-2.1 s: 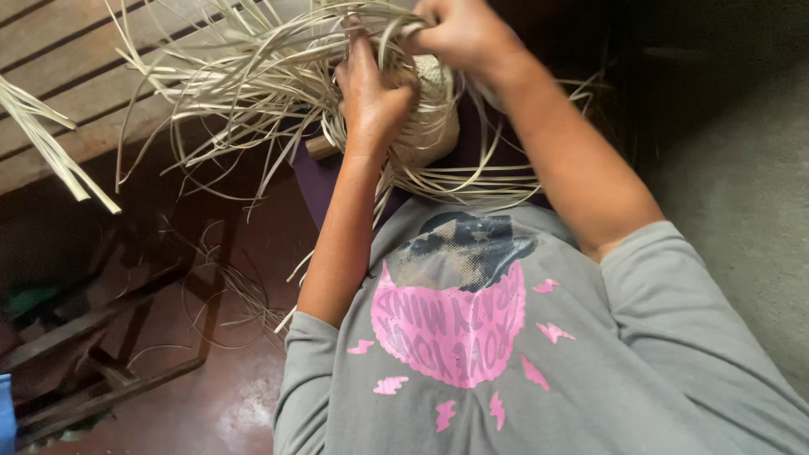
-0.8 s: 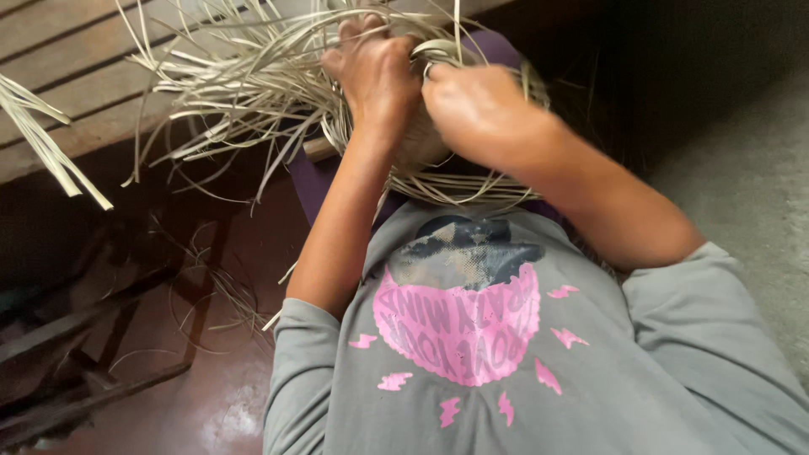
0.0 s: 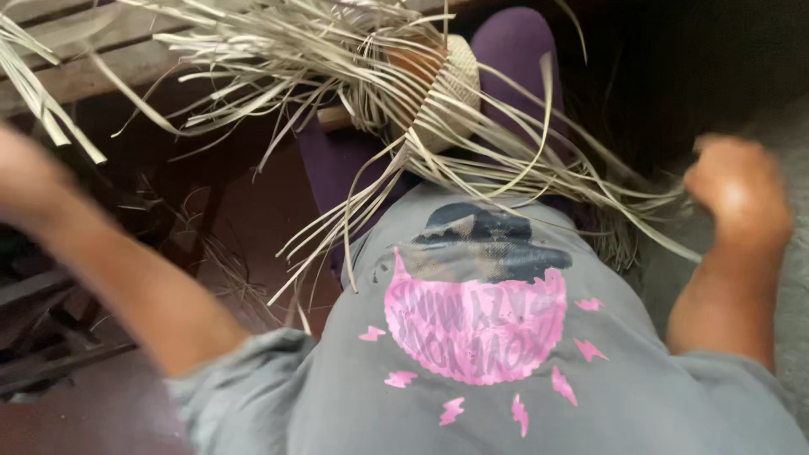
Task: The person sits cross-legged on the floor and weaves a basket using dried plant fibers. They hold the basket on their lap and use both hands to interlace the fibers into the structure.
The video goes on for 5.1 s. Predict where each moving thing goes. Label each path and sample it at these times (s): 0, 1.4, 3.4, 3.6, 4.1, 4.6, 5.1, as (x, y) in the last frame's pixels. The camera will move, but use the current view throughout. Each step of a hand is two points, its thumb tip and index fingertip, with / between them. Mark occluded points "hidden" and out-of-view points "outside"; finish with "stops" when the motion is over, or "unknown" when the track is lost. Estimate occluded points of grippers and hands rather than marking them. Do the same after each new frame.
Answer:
partly woven basket on a wooden mold: (415, 91) (399, 104) (423, 95) (423, 92) (423, 88) (411, 82) (404, 88)
right hand: (707, 181)/(690, 148) (409, 50)/(411, 43) unknown

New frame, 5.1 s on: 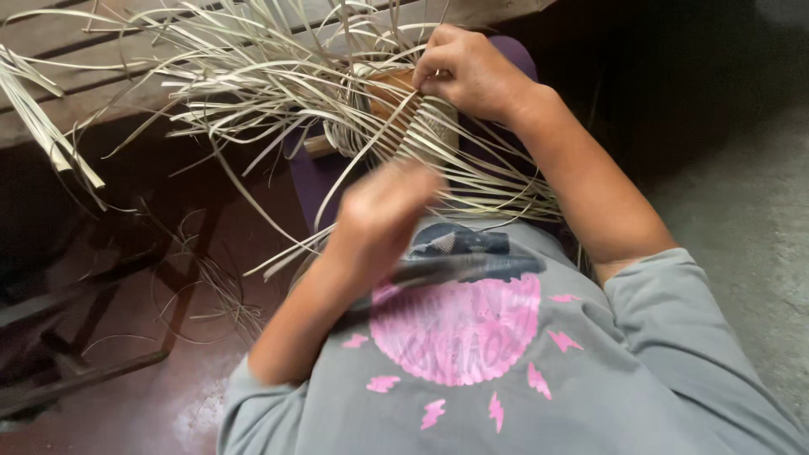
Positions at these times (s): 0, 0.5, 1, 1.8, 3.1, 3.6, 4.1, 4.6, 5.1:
long pale fiber strip: hidden hidden hidden hidden (487, 90) (438, 66) (445, 53) (456, 48) (460, 53)
left hand: (418, 201)/(435, 191) (403, 75)/(405, 90) (325, 41)/(333, 26) (99, 25)/(108, 20) (370, 171)/(372, 189) (386, 180)/(383, 201) (388, 175)/(387, 193) (395, 176)/(390, 186) (400, 173)/(397, 177)
right hand: (422, 89)/(416, 84) (427, 80)/(423, 81) (421, 84)/(421, 84) (419, 101)/(413, 97) (439, 89)/(447, 108) (425, 89)/(433, 100) (431, 77)/(457, 105) (426, 93)/(438, 112) (449, 129)/(465, 143)

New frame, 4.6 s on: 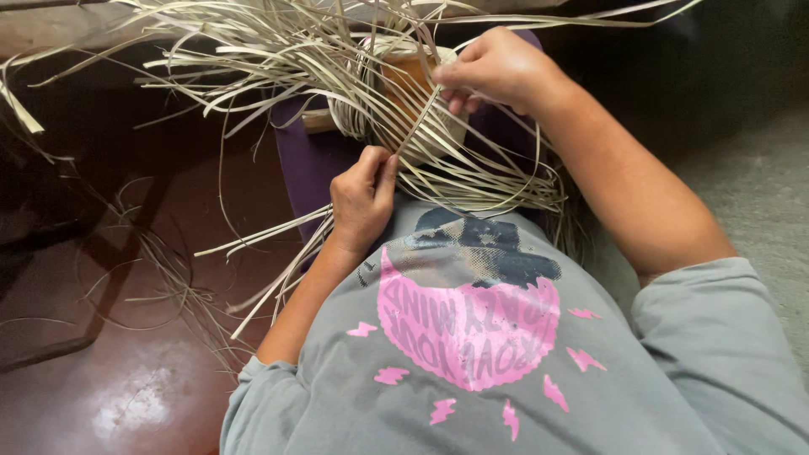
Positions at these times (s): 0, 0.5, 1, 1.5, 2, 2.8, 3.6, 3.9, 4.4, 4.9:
left hand: (395, 160)/(388, 171) (401, 157)/(396, 162) (401, 153)/(396, 160) (402, 153)/(398, 155) (408, 149)/(401, 154) (411, 148)/(408, 146) (407, 145)/(396, 151) (407, 140)/(398, 151) (414, 142)/(399, 147) (411, 142)/(398, 145)
right hand: (436, 73)/(446, 96) (453, 116)/(467, 133) (448, 103)/(456, 112) (445, 134)/(457, 135) (399, 124)/(411, 127) (425, 142)/(423, 119) (458, 173)/(465, 174) (426, 149)/(431, 152) (417, 77)/(428, 77) (405, 99)/(406, 97)

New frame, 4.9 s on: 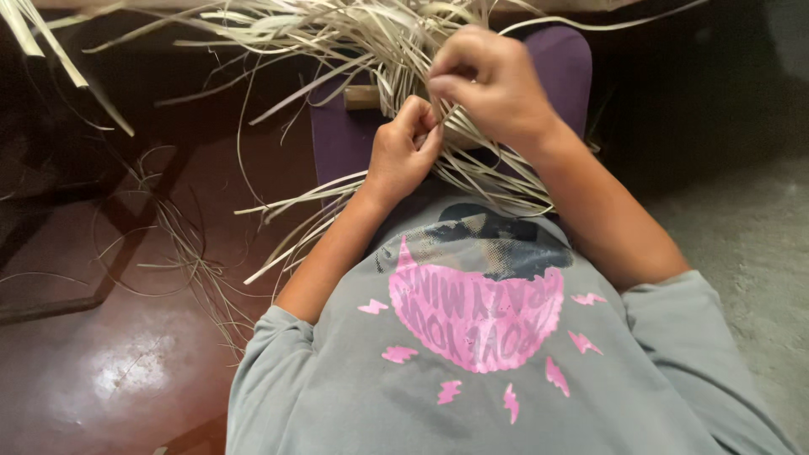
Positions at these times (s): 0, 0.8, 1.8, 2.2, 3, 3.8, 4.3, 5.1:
left hand: (437, 131)/(425, 132) (449, 127)/(431, 107) (444, 125)/(433, 116) (441, 125)/(427, 78) (443, 124)/(404, 66) (439, 126)/(425, 108) (438, 125)/(426, 104) (443, 122)/(425, 66)
right hand: (438, 86)/(440, 84) (460, 126)/(475, 117) (457, 131)/(465, 144) (469, 66)/(479, 53) (493, 165)/(498, 148) (467, 131)/(486, 137) (458, 140)/(466, 133) (446, 101)/(443, 96)

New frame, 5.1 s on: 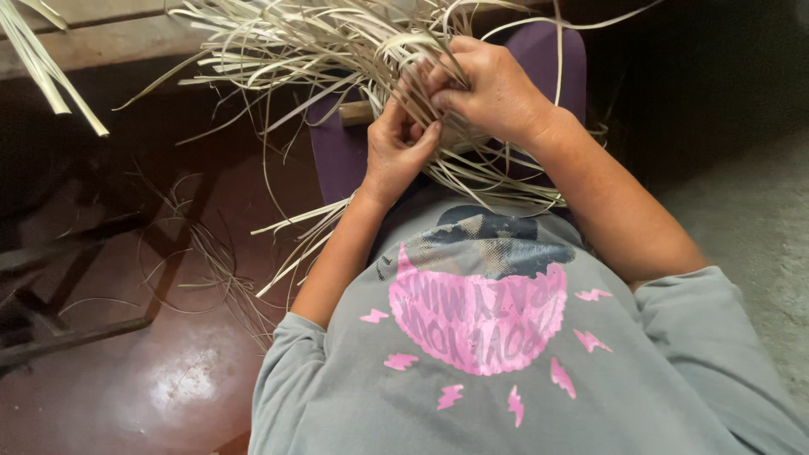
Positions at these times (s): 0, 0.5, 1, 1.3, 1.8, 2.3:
right hand: (437, 102)/(433, 97) (456, 96)/(456, 86) (462, 136)/(477, 138) (428, 87)/(439, 87) (437, 97)/(443, 90) (456, 89)/(461, 85)

